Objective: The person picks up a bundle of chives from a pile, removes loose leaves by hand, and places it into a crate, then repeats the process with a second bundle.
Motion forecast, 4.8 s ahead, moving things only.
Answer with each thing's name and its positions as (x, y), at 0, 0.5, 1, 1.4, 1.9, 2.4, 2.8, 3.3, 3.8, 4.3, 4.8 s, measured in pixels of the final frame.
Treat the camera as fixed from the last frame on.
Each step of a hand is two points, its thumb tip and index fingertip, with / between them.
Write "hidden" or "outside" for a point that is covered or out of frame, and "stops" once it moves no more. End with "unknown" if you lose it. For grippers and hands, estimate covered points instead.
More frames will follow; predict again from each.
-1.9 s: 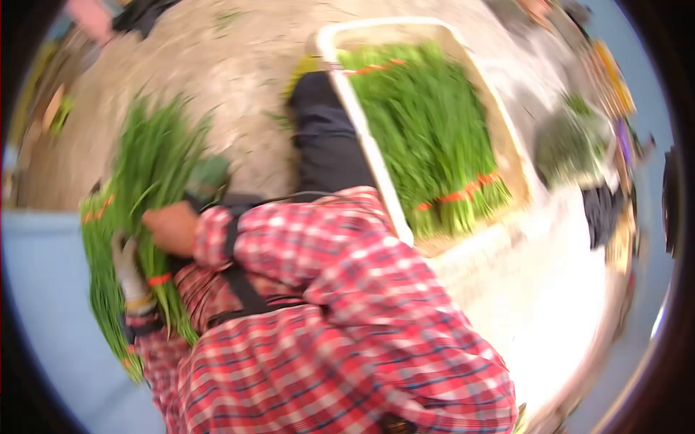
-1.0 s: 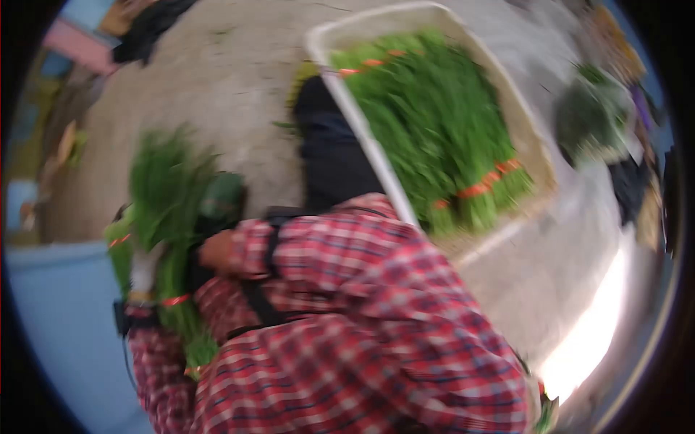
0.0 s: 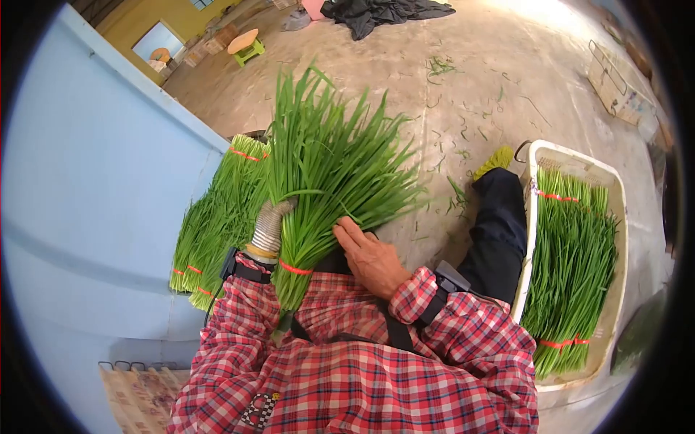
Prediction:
bundle of green chives with red band: (315, 195) (316, 196) (306, 174) (326, 203) (341, 196) (338, 195) (333, 201) (342, 200) stops
left hand: (291, 204)/(294, 192) (287, 204)/(296, 195) (286, 190)/(281, 173) (340, 253)/(343, 217) (342, 254)/(341, 215) (343, 252)/(340, 215) (340, 259)/(341, 228) stops
right hand: (351, 253)/(337, 225) (342, 261)/(335, 223) (341, 236)/(332, 201) (394, 281)/(391, 267) (420, 285)/(422, 282) (426, 268)/(429, 277) (449, 253)/(448, 243) (461, 232)/(457, 231) (425, 221)/(427, 217) (431, 214)/(427, 217) (399, 187)/(404, 176)

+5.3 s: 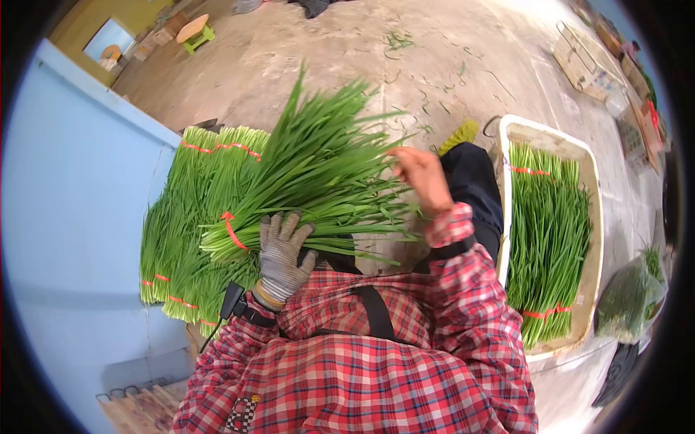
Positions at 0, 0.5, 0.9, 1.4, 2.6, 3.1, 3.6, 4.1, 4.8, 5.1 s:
bundle of green chives with red band: (299, 190) (300, 181) (306, 203) (329, 211) (438, 191) (569, 263) (540, 259) (524, 256) stops
left hand: (311, 255)/(308, 226) (318, 255)/(317, 228) (278, 193)/(269, 161) (334, 197)/(333, 144) (385, 202)/(398, 181) (557, 199)/(553, 198) (538, 216)/(531, 209) (500, 213)/(499, 213) (427, 221)/(435, 219) (405, 211)/(414, 199)
right hand: (399, 164)/(393, 151) (293, 211)/(288, 176) (320, 240)/(309, 210) (319, 250)/(305, 222) (419, 209)/(433, 169) (551, 305)/(580, 260) (525, 311)/(546, 275) (514, 311)/(538, 281) (512, 233)/(524, 218) (513, 234)/(523, 220)

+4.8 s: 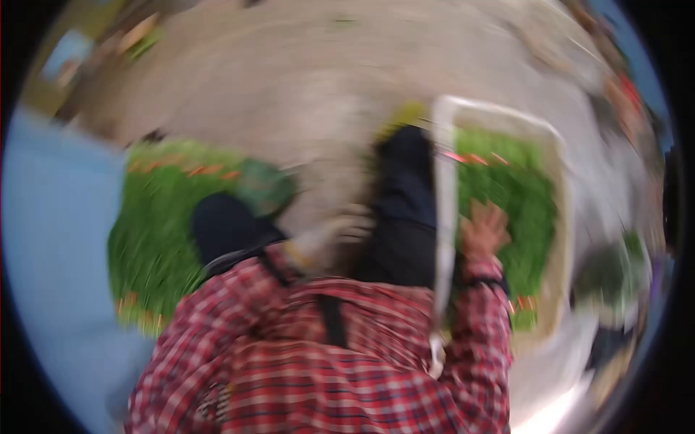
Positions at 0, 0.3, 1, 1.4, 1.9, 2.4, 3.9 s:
bundle of green chives with red band: hidden (126, 259) (126, 259) (126, 259) (127, 262) (129, 260) (211, 200)
left hand: (351, 220)/(362, 216) (320, 215)/(330, 200) (235, 268)/(233, 257) (181, 276)/(176, 273) (128, 276)/(112, 277) (128, 280)/(116, 278) (157, 241)/(166, 219)
right hand: (464, 220)/(478, 202) (468, 217)/(480, 201) (395, 174)/(397, 159) (408, 176)/(414, 166) (377, 170)/(386, 160) (376, 174)/(387, 164) (219, 252)/(221, 246)

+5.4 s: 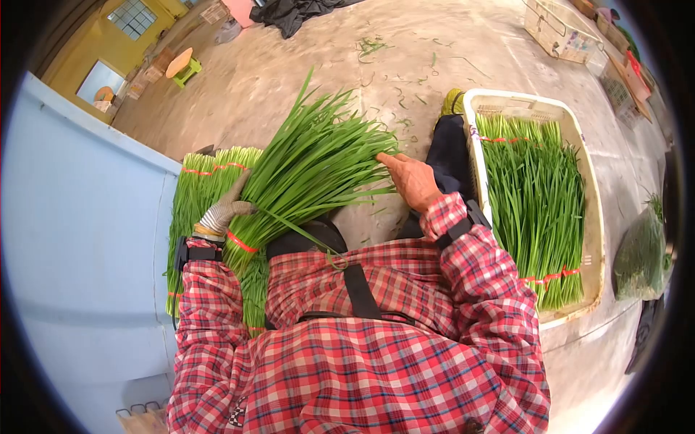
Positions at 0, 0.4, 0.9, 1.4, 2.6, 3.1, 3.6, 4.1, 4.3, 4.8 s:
bundle of green chives with red band: (288, 179) (278, 193) (273, 191) (288, 200) (238, 210) (231, 212) (247, 203) (253, 210) (250, 208) (255, 204)
left hand: (251, 209)/(249, 171) (252, 216)/(247, 174) (245, 204)/(238, 175) (271, 210)/(269, 196) (214, 218)/(222, 213) (211, 229)/(214, 222) (243, 232)/(238, 224) (241, 229)/(240, 219) (243, 229)/(241, 221) (253, 228)/(249, 220)
right hand: (396, 170)/(385, 160) (404, 156)/(402, 164) (349, 242)/(353, 239) (419, 166)/(409, 183) (340, 253)/(327, 235) (334, 232)/(333, 237) (389, 166)/(385, 154) (320, 225)/(297, 203) (316, 216)/(298, 197) (275, 168)/(266, 152)

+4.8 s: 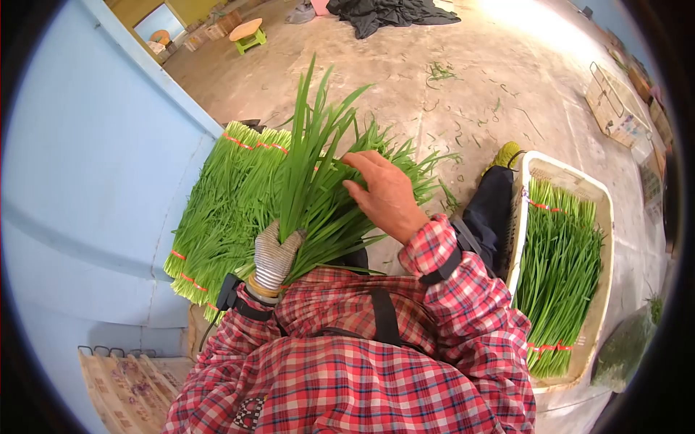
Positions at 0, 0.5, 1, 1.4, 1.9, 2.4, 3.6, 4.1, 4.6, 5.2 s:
left hand: (300, 232)/(298, 221) (298, 234)/(286, 218) (303, 240)/(300, 215) (310, 261)/(318, 226) (309, 266)/(314, 228) (309, 266)/(315, 229) (324, 262)/(335, 234) (322, 260)/(333, 233) (307, 268)/(312, 232) (305, 267)/(307, 230)
right hand: (351, 183)/(348, 164) (425, 143)/(417, 157) (330, 253)/(324, 241) (354, 276)/(348, 270) (418, 274)/(410, 275) (392, 247)/(390, 242) (335, 211)/(331, 195) (331, 216)/(332, 211) (453, 136)/(457, 119) (418, 237)/(414, 228)

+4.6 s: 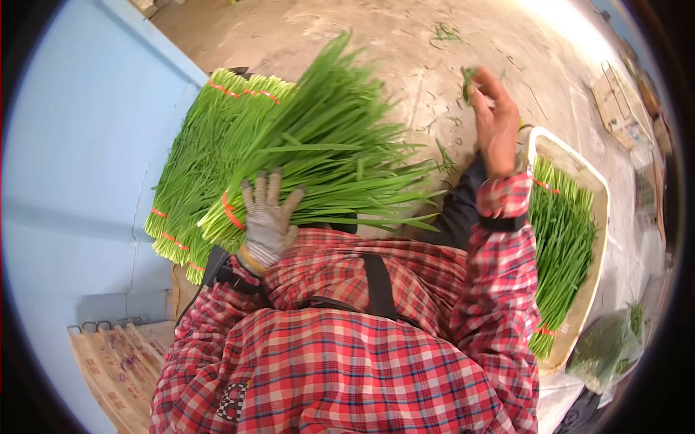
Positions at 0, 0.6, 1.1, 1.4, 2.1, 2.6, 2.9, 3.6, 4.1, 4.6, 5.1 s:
bundle of green chives with red band: (299, 168) (306, 168) (302, 168) (300, 169) (298, 170) (298, 173) (299, 179) (284, 175) (291, 171) (298, 177) (302, 181)
left hand: (293, 226)/(300, 186) (291, 225)/(295, 183) (289, 221)/(301, 179) (289, 222)/(297, 178) (289, 223)/(295, 181) (290, 232)/(303, 210) (297, 240)/(306, 216) (303, 242)/(312, 218) (249, 170)/(249, 146) (275, 183)/(268, 164) (280, 181)/(272, 168)
right hand: (471, 92)/(476, 75) (421, 199)/(416, 188) (459, 178)/(454, 169) (408, 202)/(405, 196) (387, 206)/(385, 197) (482, 153)/(483, 148) (443, 165)/(439, 152) (301, 144)/(295, 137) (328, 191)/(304, 167) (325, 198)/(311, 181) (322, 174)/(322, 155)

